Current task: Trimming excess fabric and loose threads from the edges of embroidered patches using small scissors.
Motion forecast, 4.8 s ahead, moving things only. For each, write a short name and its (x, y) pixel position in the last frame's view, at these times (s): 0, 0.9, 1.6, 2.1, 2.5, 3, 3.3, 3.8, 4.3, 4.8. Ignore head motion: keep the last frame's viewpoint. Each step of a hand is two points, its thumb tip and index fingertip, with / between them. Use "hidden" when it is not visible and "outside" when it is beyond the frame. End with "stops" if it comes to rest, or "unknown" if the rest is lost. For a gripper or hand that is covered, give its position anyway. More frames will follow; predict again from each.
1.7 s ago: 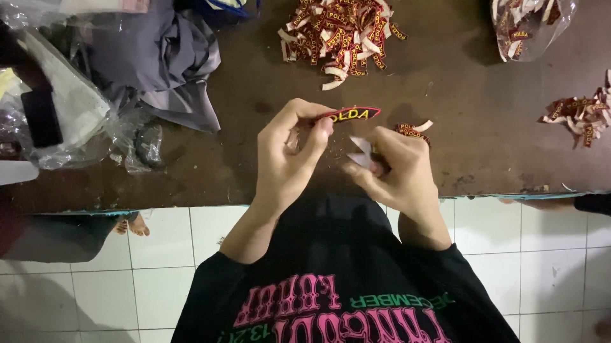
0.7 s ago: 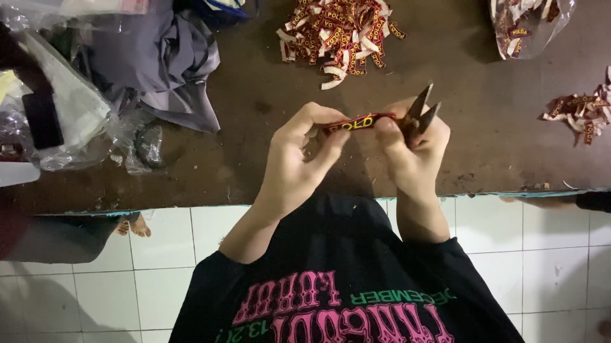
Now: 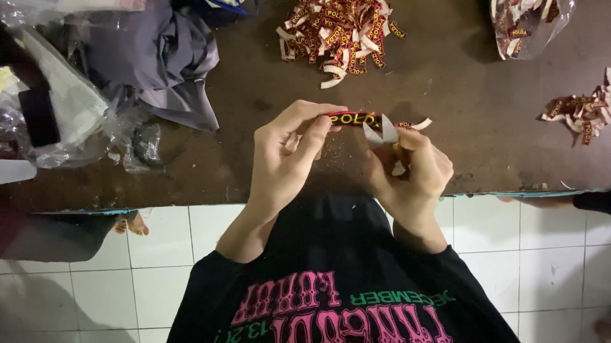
small thread-snip scissors: (388, 143) (373, 142) (368, 145) (368, 144) (415, 125) (380, 141) (378, 141) (373, 148) (372, 141) (370, 144)
left hand: (327, 123)/(342, 109) (334, 123)/(338, 117) (332, 128)/(338, 121) (336, 130)/(342, 122) (336, 132)/(343, 126) (335, 122)/(340, 116) (337, 123)/(341, 117) (341, 132)/(346, 129) (336, 131)/(344, 123) (333, 137)/(341, 129)
right hand: (369, 143)/(391, 136) (352, 147)/(371, 135) (354, 148)/(364, 136) (348, 151)/(365, 137) (384, 122)/(394, 130) (359, 144)/(381, 131) (359, 146)/(379, 133) (354, 155)/(368, 140) (357, 147)/(365, 133) (355, 149)/(361, 134)

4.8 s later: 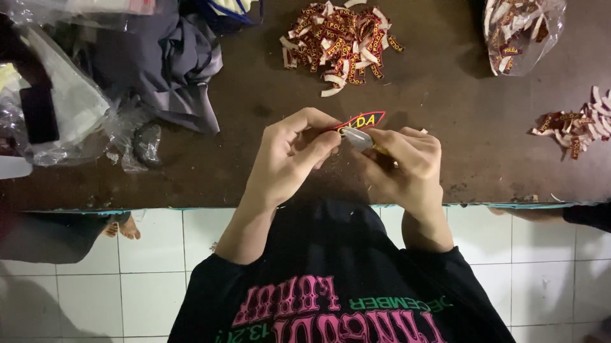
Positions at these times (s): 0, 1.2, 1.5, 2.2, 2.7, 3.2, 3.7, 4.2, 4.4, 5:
red-edged POLDA embroidered patch: (353, 123) (355, 133) (354, 128) (351, 128) (349, 130) (356, 133) (354, 135) (344, 134) (343, 139) (336, 144)
small thread-snip scissors: (370, 147) (378, 145) (380, 154) (376, 149) (374, 154) (408, 138) (406, 144) (403, 155) (399, 155) (372, 150)
left hand: (336, 138)/(344, 131) (345, 144)/(356, 131) (339, 135)/(350, 123) (347, 133)/(350, 124) (343, 133)/(348, 125) (352, 133)/(357, 125) (354, 140)/(359, 135) (344, 139)/(350, 133) (348, 142)/(354, 137) (344, 146)/(347, 142)
right hand: (356, 151)/(362, 137) (365, 151)/(379, 142) (358, 157)/(379, 146) (356, 149)/(375, 140) (358, 155)/(366, 145) (383, 138)/(386, 145) (379, 139)/(384, 141) (373, 158)/(394, 141) (369, 134)/(372, 131) (362, 140)/(365, 135)

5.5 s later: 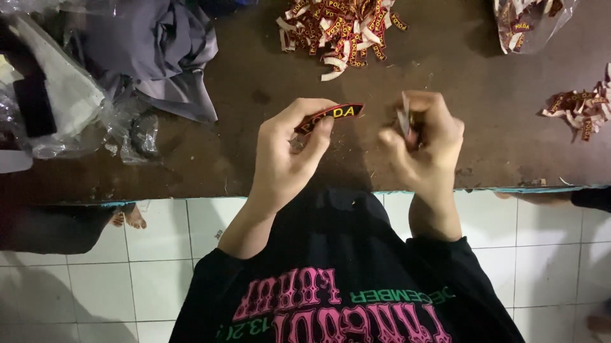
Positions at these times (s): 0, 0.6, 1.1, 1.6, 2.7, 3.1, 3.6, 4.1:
small thread-snip scissors: (408, 126) (375, 139) (371, 140) (370, 137) (368, 135) (371, 139) (376, 138) (374, 134)
left hand: (329, 122)/(339, 111) (334, 119)/(344, 106) (339, 120)/(343, 117) (341, 120)/(342, 109) (339, 121)/(345, 115) (337, 116)/(345, 111) (337, 118)/(353, 107) (337, 118)/(352, 109)
right hand: (381, 128)/(395, 114) (355, 141)/(373, 134) (354, 140)/(370, 131) (350, 138)/(369, 127) (353, 135)/(362, 123) (357, 137)/(362, 128) (363, 135)/(368, 128) (358, 136)/(370, 125)

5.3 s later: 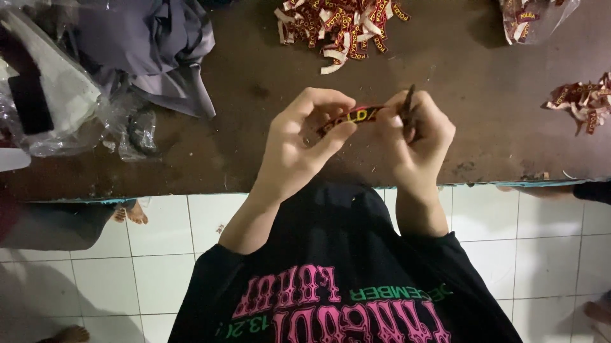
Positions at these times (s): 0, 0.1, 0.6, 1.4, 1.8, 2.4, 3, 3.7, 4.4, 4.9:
red-edged POLDA embroidered patch: (351, 116) (344, 122) (346, 105) (344, 105) (348, 109) (341, 107) (344, 108) (341, 111) (348, 122) (358, 109)
small thread-snip scissors: (408, 115) (397, 126) (395, 145) (384, 123) (378, 122) (378, 127) (377, 126) (370, 121) (394, 114) (413, 111)
left hand: (352, 126)/(352, 100) (353, 124)/(354, 115) (335, 121)/(347, 119) (336, 118)/(342, 112) (342, 122)/(350, 114) (339, 114)/(344, 110) (345, 115)/(349, 117) (330, 113)/(343, 106) (353, 122)/(355, 124) (336, 124)/(344, 118)
right hand: (388, 109)/(386, 124) (377, 120)/(380, 134) (383, 114)/(371, 120) (365, 121)/(381, 109) (364, 129)/(379, 112) (359, 133)/(379, 118) (363, 129)/(369, 117) (357, 135)/(368, 116) (376, 120)/(376, 123) (392, 117)/(399, 101)

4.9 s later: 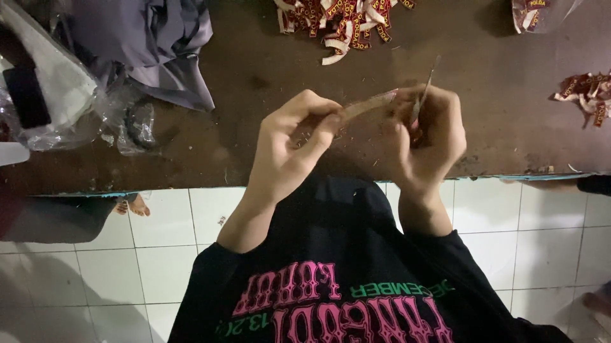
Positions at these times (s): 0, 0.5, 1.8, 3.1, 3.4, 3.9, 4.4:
red-edged POLDA embroidered patch: (361, 106) (365, 109) (350, 101) (349, 119) (353, 117) (346, 106) (347, 115)
small thread-snip scissors: (418, 107) (381, 128) (377, 129) (393, 112) (399, 112) (374, 131) (394, 115)
left hand: (338, 121)/(346, 115) (345, 123)/(354, 116) (333, 120)/(343, 107) (352, 125)/(356, 120) (346, 125)/(353, 125) (339, 116)/(343, 111) (337, 123)/(346, 116)
right hand: (396, 113)/(404, 96) (360, 130)/(383, 114) (356, 140)/(369, 126) (370, 122)/(370, 120) (379, 116)/(383, 113) (352, 139)/(374, 126) (385, 129)/(361, 129)

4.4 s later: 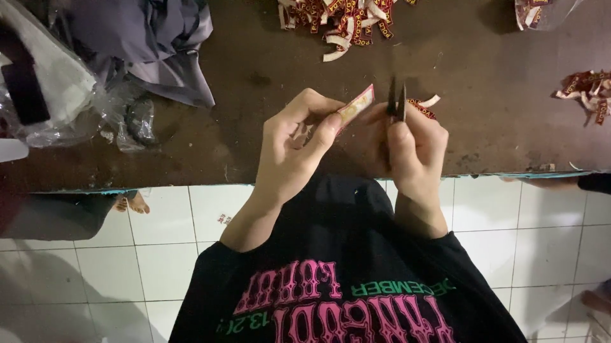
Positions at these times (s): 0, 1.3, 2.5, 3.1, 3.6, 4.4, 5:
red-edged POLDA embroidered patch: (349, 110) (344, 113) (347, 120) (345, 121) (341, 124) (340, 136) (351, 131)
small thread-snip scissors: (396, 111) (431, 98) (385, 139) (379, 136) (380, 135) (379, 147) (398, 121)
left hand: (340, 118)/(348, 111) (340, 120)/(347, 120) (342, 127)/(352, 117) (339, 129)/(343, 120) (334, 128)/(342, 121) (336, 138)/(344, 136) (350, 138)/(349, 138)
right hand: (387, 124)/(363, 125) (407, 86)/(432, 41) (358, 113)/(359, 114) (356, 141)/(381, 135) (364, 151)/(379, 133) (367, 155)/(376, 148) (372, 128)/(376, 135)

